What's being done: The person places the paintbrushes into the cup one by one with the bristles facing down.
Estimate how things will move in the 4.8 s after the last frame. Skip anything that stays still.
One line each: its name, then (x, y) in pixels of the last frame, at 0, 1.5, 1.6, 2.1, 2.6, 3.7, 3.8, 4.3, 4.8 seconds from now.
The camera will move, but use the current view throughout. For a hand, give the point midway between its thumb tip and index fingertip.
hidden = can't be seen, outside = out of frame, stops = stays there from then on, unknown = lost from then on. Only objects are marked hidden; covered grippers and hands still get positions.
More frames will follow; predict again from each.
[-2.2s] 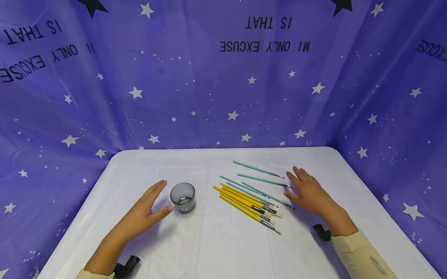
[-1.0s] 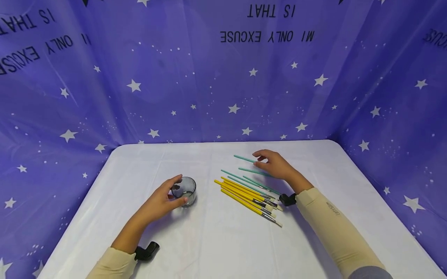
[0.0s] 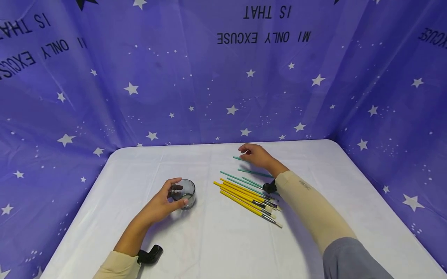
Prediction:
teal paintbrush: (257, 164) (256, 165) (256, 164) (253, 160) (247, 159) (220, 154) (218, 153) (204, 157) (193, 173)
right hand: (240, 153) (236, 157) (236, 156) (232, 148) (231, 138) (228, 129) (228, 127) (213, 131) (197, 148)

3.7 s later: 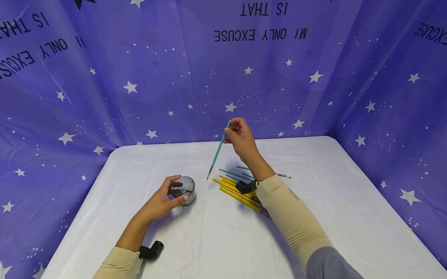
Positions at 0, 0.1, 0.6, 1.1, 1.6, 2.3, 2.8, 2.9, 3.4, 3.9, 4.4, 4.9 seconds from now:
teal paintbrush: (218, 151) (216, 150) (202, 154) (192, 170) (187, 170) stops
right hand: (227, 127) (226, 125) (211, 129) (196, 146) (189, 150) (204, 155) (223, 159) (227, 160) (238, 163) (241, 165) (241, 168) (242, 169)

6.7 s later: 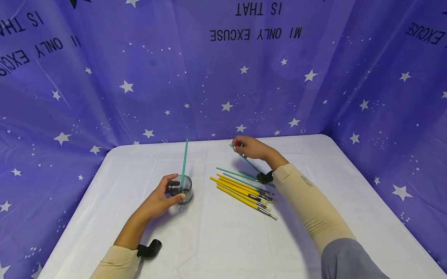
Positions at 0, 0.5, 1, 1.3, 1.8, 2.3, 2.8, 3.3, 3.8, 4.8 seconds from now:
teal paintbrush: (250, 163) (239, 163) (228, 162) (222, 165) (217, 157) (210, 147) (196, 156) (187, 170) stops
right hand: (234, 149) (227, 143) (223, 139) (221, 140) (221, 133) (220, 124) (204, 132) (189, 148) (190, 152) (228, 157)

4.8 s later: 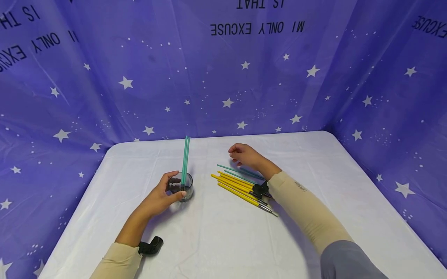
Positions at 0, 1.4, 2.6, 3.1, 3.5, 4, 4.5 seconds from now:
teal paintbrush: (263, 177) (263, 177) (266, 178) (262, 173) (259, 171) (250, 171) (233, 168)
right hand: (229, 154) (246, 171) (248, 167) (245, 160) (241, 155) (238, 148) (230, 140)

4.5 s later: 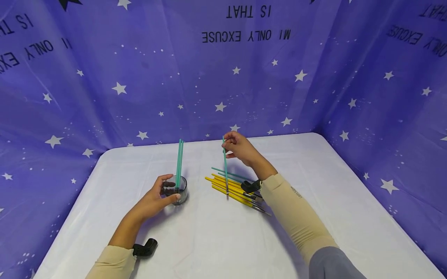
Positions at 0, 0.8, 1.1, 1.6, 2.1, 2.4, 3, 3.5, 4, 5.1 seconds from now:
teal paintbrush: (226, 169) (204, 155) (195, 156) (184, 167) (181, 170) stops
right hand: (222, 142) (210, 131) (202, 130) (187, 142) (182, 151) (187, 154) (213, 159) (216, 167) (217, 171) (218, 170)

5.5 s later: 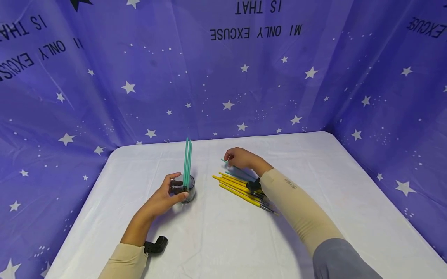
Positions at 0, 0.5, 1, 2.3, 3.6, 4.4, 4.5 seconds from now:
teal paintbrush: (244, 172) (240, 169) (232, 171) (209, 152) (190, 168) stops
right hand: (226, 163) (224, 156) (220, 150) (213, 129) (192, 150) (220, 159) (223, 161)

